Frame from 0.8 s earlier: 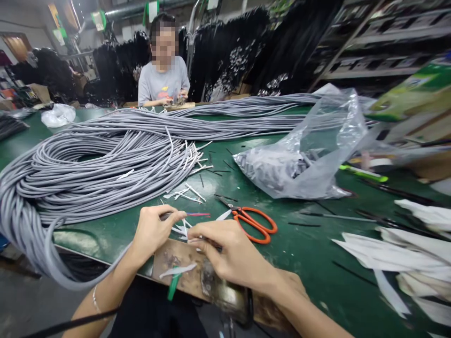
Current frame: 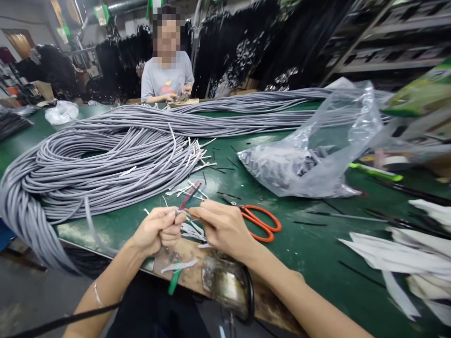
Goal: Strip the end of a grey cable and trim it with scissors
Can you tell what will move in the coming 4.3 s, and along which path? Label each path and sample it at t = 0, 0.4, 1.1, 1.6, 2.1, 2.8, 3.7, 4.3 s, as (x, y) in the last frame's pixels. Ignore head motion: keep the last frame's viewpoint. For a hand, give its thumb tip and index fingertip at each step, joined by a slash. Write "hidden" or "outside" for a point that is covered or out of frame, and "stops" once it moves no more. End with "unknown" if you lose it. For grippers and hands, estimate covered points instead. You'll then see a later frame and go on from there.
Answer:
grey cable with stripped end: (176, 215) (174, 209) (179, 213) (170, 202) (168, 208) (163, 214) (167, 207) (157, 207)
orange-handled scissors: (254, 218) (254, 218) (254, 218) (254, 218) (241, 209) (190, 219) (186, 206) (184, 215)
left hand: (178, 215)/(172, 225) (175, 207)/(178, 214) (182, 213)/(188, 205) (172, 205)/(174, 198) (172, 208)/(176, 211) (171, 208)/(172, 216) (174, 202)/(179, 207) (160, 211)/(155, 214)
right hand: (202, 214)/(194, 216) (186, 238)/(196, 244) (189, 218)/(187, 223) (191, 231)/(195, 231) (222, 213)/(224, 208) (194, 217)/(200, 218) (185, 208)/(191, 212) (171, 217)/(188, 214)

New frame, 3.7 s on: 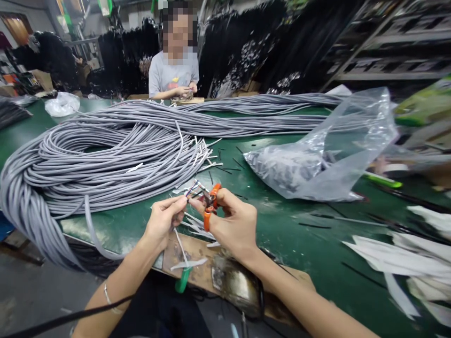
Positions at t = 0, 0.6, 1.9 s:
grey cable with stripped end: (180, 204) (172, 203) (173, 211)
orange-handled scissors: (210, 203) (207, 213) (202, 227)
left hand: (190, 199)/(192, 204) (175, 207)/(169, 210) (176, 216)/(186, 218)
right hand: (199, 205)/(206, 209) (185, 214)/(200, 211) (195, 222)/(202, 221)

